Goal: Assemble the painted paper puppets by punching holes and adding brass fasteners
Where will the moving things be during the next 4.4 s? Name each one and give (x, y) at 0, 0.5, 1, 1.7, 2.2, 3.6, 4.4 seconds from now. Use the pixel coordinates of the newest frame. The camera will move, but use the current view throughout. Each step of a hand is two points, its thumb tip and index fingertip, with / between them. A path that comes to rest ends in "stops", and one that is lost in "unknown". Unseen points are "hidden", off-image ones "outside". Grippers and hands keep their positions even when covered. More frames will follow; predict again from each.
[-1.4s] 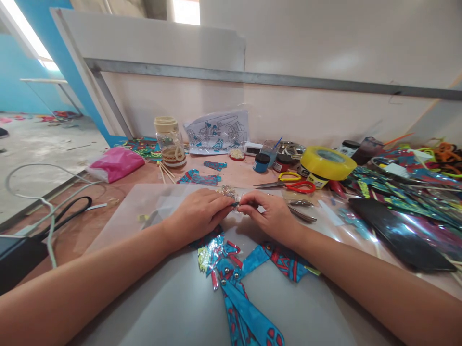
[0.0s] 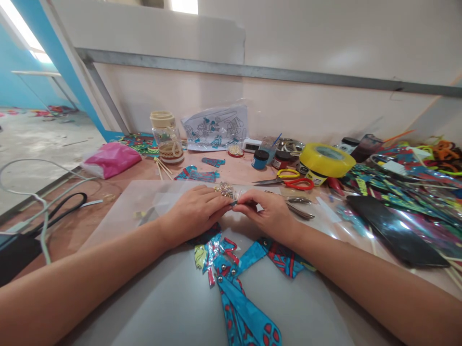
painted puppet sleeve piece with yellow hand: (213, 229) (212, 230) (205, 223) (212, 196) (211, 197) (211, 197) (211, 194)
small clear bag of brass fasteners: (226, 191) (226, 191) (226, 191) (260, 181) (249, 169) (258, 162) (258, 162)
left hand: (230, 208)/(230, 206) (230, 210)/(235, 202) (221, 193)/(219, 199) (217, 183)/(214, 194) (218, 183)/(214, 194) (218, 186)/(214, 192) (217, 182)/(214, 191)
right hand: (233, 209)/(239, 208) (236, 208)/(234, 207) (249, 190)/(239, 188) (267, 163)/(260, 163) (254, 151)/(252, 153) (256, 238)/(244, 214) (267, 240)/(240, 230)

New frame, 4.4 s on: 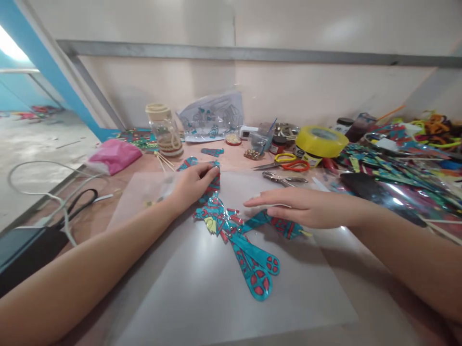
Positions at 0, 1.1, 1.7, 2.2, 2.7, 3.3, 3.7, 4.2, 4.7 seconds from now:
blue and red painted puppet: (232, 232) (240, 213) (252, 205) (258, 211) (262, 205) (261, 208) stops
painted puppet sleeve piece with yellow hand: (214, 181) (203, 170) (208, 176) (211, 178) (229, 195) (226, 194) (230, 196) stops
left hand: (219, 169)/(217, 178) (208, 155)/(208, 167) (213, 162)/(209, 174) (217, 165)/(214, 176) (226, 191)/(229, 191) (231, 190)/(227, 190) (232, 192)/(233, 190) stops
right hand: (267, 214)/(243, 209) (237, 194)/(234, 183) (250, 225)/(227, 224) (241, 230)/(234, 222) (244, 179)/(236, 177) (241, 187)/(235, 186) (240, 188)/(234, 185) stops

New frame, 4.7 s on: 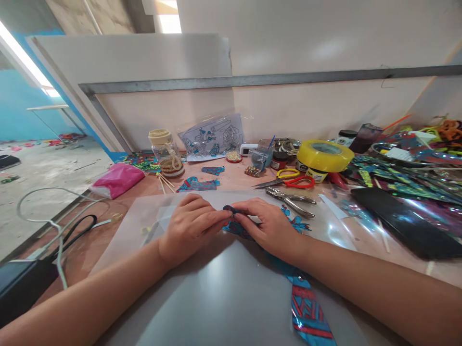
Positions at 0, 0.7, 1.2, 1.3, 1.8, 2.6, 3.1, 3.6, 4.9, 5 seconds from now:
right hand: (236, 216)/(227, 210) (236, 215)/(231, 214) (236, 216)/(233, 216) (236, 217)/(233, 217) (237, 215)/(225, 207) (237, 216)/(226, 208) (239, 214)/(226, 210) (237, 216)/(232, 212) (237, 222)/(235, 223) (238, 221)/(235, 225)

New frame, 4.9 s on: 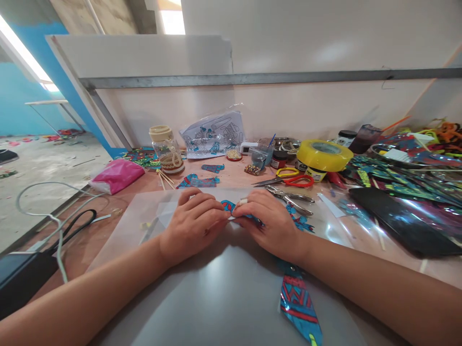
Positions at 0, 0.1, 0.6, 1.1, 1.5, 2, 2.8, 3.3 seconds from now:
blue and red painted puppet: (267, 229) (267, 229) (268, 228) (267, 229) (266, 229) (260, 227) (253, 201) (265, 210)
painted puppet sleeve piece with yellow hand: (227, 213) (227, 213) (226, 216) (220, 219) (220, 215) (225, 202) (213, 186) (213, 204)
left hand: (226, 215)/(227, 219) (227, 215)/(229, 215) (226, 216)/(228, 217) (228, 216)/(229, 216) (229, 213)/(230, 211) (221, 200)/(220, 199) (213, 185)/(208, 187) (228, 203)/(229, 192)
right hand: (237, 217)/(235, 218) (238, 216)/(235, 220) (239, 217)/(235, 222) (242, 215)/(236, 220) (243, 211)/(239, 215) (246, 191)/(244, 190) (278, 192)/(279, 192) (273, 162)/(276, 160)

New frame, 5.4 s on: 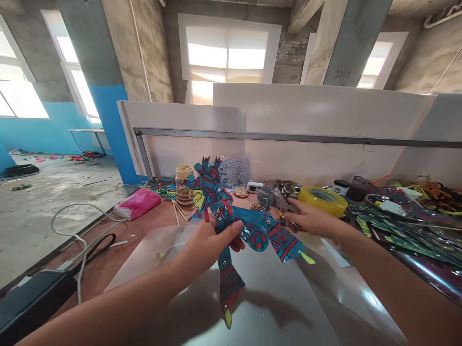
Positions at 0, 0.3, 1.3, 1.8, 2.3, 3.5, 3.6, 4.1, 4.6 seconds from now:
blue and red painted puppet: (224, 213) (225, 216) (186, 198) (178, 205) (169, 213) (181, 232) (181, 232) (183, 232) (190, 234)
painted puppet sleeve piece with yellow hand: (284, 241) (282, 243) (231, 175) (234, 203) (239, 241) (207, 312) (207, 312) (209, 315) (219, 308)
silver metal punch pliers: hidden (277, 215) (274, 211) (270, 217) (273, 219) (276, 226) (276, 227) (275, 229) (273, 231)
left hand: (245, 221)/(242, 239) (245, 224)/(243, 244) (223, 204)/(223, 208) unknown

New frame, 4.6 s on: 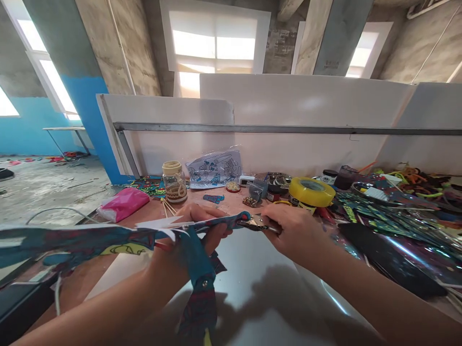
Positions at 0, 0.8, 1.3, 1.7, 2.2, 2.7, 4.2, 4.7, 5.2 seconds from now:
blue and red painted puppet: (170, 234) (183, 250) (177, 201) (214, 217) (224, 234) (233, 224) (232, 253) stops
painted puppet sleeve piece with yellow hand: (201, 309) (207, 276) (194, 285) (207, 296) (222, 324) (181, 261) (177, 272) stops
silver metal punch pliers: (260, 224) (243, 227) (252, 218) (264, 202) (244, 227) (261, 202) (259, 209) stops
left hand: (222, 221)/(213, 228) (216, 222)/(211, 222) (221, 208)/(219, 218) (235, 247)/(236, 229) (236, 261)/(234, 263) (225, 236)/(215, 245) (187, 210)/(199, 201) (193, 213)/(198, 203) (195, 211)/(193, 208)
right hand: (261, 220)/(263, 225) (241, 240)/(247, 238) (248, 229)/(253, 225) (247, 220)/(253, 220) (235, 252)/(233, 232) (253, 224)/(253, 217) (254, 213)/(254, 214) stops

